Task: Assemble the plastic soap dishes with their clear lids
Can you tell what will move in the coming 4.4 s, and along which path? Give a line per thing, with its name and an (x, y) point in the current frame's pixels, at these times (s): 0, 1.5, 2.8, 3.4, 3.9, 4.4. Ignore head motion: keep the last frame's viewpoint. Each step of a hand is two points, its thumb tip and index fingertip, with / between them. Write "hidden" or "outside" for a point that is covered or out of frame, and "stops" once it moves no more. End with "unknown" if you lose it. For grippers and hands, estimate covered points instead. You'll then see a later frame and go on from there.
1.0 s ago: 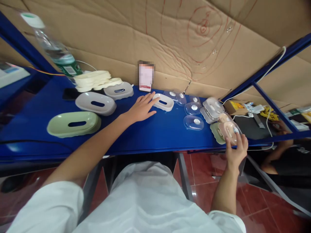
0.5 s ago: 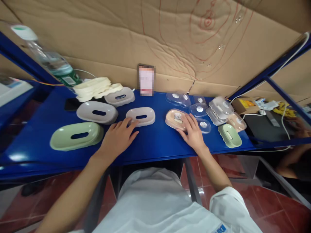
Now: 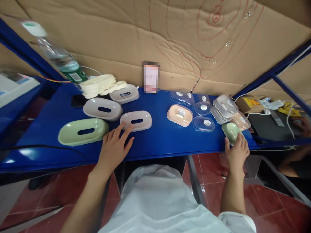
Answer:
gray slotted soap dish: (136, 121) (136, 119) (136, 119) (136, 119) (136, 119) (155, 128)
green slotted soap dish: (231, 132) (175, 131) (157, 142) (158, 142) (164, 138) (215, 126)
clear lid with sticker: (204, 124) (204, 124) (184, 130) (159, 140) (165, 136) (217, 125)
left hand: (132, 136)/(132, 125) (128, 161)/(125, 143) (152, 154)/(157, 142) (150, 155)/(156, 148) (150, 147)/(155, 138) (152, 140)/(156, 137)
right hand: (224, 137)/(236, 131) (181, 142)/(180, 134) (184, 141)/(184, 130) (166, 153)/(159, 145) (174, 149)/(168, 141) (193, 137)/(192, 125)

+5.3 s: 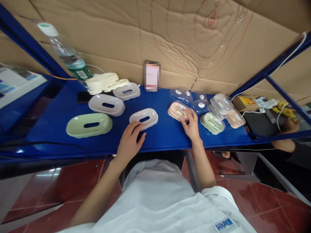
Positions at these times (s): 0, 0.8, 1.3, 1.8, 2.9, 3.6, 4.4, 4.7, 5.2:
peach soap dish with clear lid: (178, 111) (196, 134) (236, 139) (230, 133) stops
gray slotted soap dish: (144, 119) (145, 118) (146, 119) (144, 118) (175, 91) (158, 111) (157, 106) stops
left hand: (144, 134)/(146, 126) (146, 134)/(148, 124) (146, 135)/(148, 125) (139, 132)/(140, 122) (147, 111)/(148, 108) (152, 119)/(156, 111) (119, 88)/(111, 76) (106, 86)/(105, 84) (109, 88)/(109, 83)
right hand: (181, 118)/(183, 110) (197, 145)/(201, 136) (230, 144)/(243, 142) (225, 140)/(241, 136) (176, 101)/(177, 99) (160, 120)/(159, 115) (163, 114)/(159, 109) (164, 115)/(160, 110) (177, 102)/(177, 94)

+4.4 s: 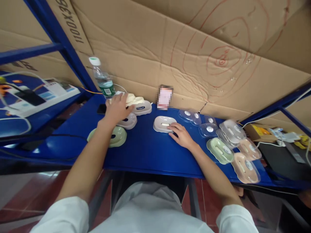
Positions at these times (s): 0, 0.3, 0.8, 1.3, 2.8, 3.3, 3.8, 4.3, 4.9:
clear lid with sticker: (195, 118) (195, 118) (196, 118) (197, 119) (169, 122) (169, 122) (169, 123) (169, 122) (169, 126)
left hand: (134, 106)/(130, 96) (124, 103)/(124, 101) (126, 105)/(127, 101) (157, 135)/(160, 126) (161, 129)/(164, 121) (164, 131)/(164, 121) (162, 129)/(165, 120) (164, 129)/(165, 120) (165, 134)/(165, 122)
right hand: (170, 133)/(166, 128) (171, 134)/(167, 130) (185, 123)/(186, 116) (192, 119)/(194, 115) (171, 132)/(171, 121) (171, 133)/(175, 118) (171, 132)/(174, 118) (172, 133)/(175, 118) (170, 137)/(174, 120)

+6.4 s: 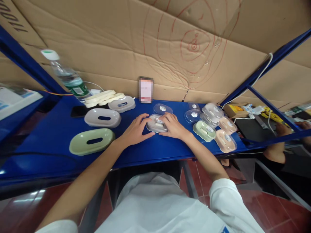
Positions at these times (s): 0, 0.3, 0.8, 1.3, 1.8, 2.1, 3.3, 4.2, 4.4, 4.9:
gray slotted soap dish: (157, 124) (181, 124) (228, 132) (226, 130) (229, 133) stops
clear lid with sticker: (158, 122) (183, 123) (229, 130) (227, 129) (230, 132) stops
gray slotted soap dish: (103, 118) (103, 118) (103, 118) (103, 118) (103, 118) (101, 119) (132, 124) (130, 134) (150, 120) (155, 124)
cream soap dish tray: hidden hidden hidden hidden hidden hidden (113, 96) (152, 124) (160, 128) hidden
clear lid with sticker: (163, 109) (163, 109) (163, 109) (163, 109) (159, 113) (159, 118) (163, 111) (168, 111) stops
left hand: (153, 133)/(152, 121) (151, 129)/(151, 119) (151, 130)/(151, 126) (151, 132)/(151, 129) (151, 130)/(153, 123) (134, 119)/(132, 111) (116, 100)/(117, 98) (143, 140)/(143, 132) (158, 129)/(160, 123) (151, 129)/(154, 121)
right hand: (160, 134)/(157, 120) (181, 135)/(185, 120) (225, 138)/(234, 130) (222, 130)/(225, 123) (163, 121)/(162, 115) (163, 121)/(163, 117) (165, 122)/(165, 113) (165, 124)/(157, 122) (167, 121)/(161, 113) (158, 134)/(156, 120)

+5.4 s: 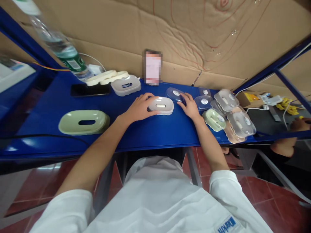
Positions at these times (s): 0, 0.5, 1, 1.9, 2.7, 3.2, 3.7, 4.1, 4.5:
gray slotted soap dish: (160, 106) (160, 104) (162, 103) (190, 89) stops
clear lid with sticker: (175, 95) (160, 101) (162, 100) (191, 87) stops
gray slotted soap dish: (126, 85) (126, 85) (126, 85) (127, 85) (153, 102) (164, 97) (167, 93) (159, 105) (158, 107)
cream soap dish tray: hidden hidden hidden hidden (104, 80) (109, 84) (159, 107) hidden hidden
clear lid with sticker: (203, 102) (203, 102) (203, 102) (169, 105) (181, 99) (181, 99) (181, 99) (181, 99) (177, 103)
left hand: (159, 113)/(159, 98) (159, 111)/(158, 94) (158, 110)/(156, 93) (136, 97)/(130, 87) (121, 91)/(114, 78) (122, 95)/(123, 89) (153, 112)/(158, 99) (154, 112)/(159, 104) (154, 114)/(157, 104)
right hand: (178, 101)/(180, 93) (167, 110)/(166, 100) (169, 109)/(167, 99) (169, 112)/(165, 104) (166, 114)/(161, 105) (170, 107)/(168, 103) (172, 105)/(170, 99) (162, 116)/(159, 110) (176, 104)/(171, 100)

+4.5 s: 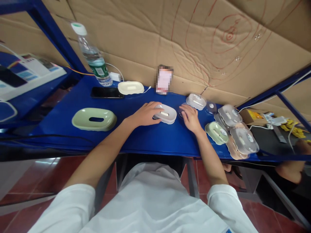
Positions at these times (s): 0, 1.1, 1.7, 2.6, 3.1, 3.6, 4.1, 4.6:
gray slotted soap dish: (165, 114) (167, 112) (166, 113) (177, 107) (181, 107) (181, 107) (175, 106) (178, 106)
clear lid with sticker: (184, 113) (169, 109) (167, 110) (178, 106) (182, 105) (182, 105) (175, 103) (179, 104)
cream soap dish tray: (131, 88) (131, 88) (131, 88) (131, 88) (130, 87) (154, 106) (163, 113) (163, 110)
clear lid with sticker: (211, 107) (211, 107) (211, 107) (211, 107) (210, 108) (199, 114) (194, 118) (192, 115)
left hand: (160, 120)/(164, 111) (163, 119)/(165, 99) (165, 121)/(166, 104) (163, 116)/(164, 102) (149, 102)/(145, 91) (158, 113)/(161, 110) (162, 122)/(167, 123) (158, 117)/(165, 116)
right hand: (181, 113)/(178, 109) (177, 114)/(177, 106) (170, 120)/(168, 110) (179, 114)/(180, 106) (199, 112)/(207, 106) (192, 111)/(194, 109) (180, 117)/(179, 107) (189, 114)/(183, 108)

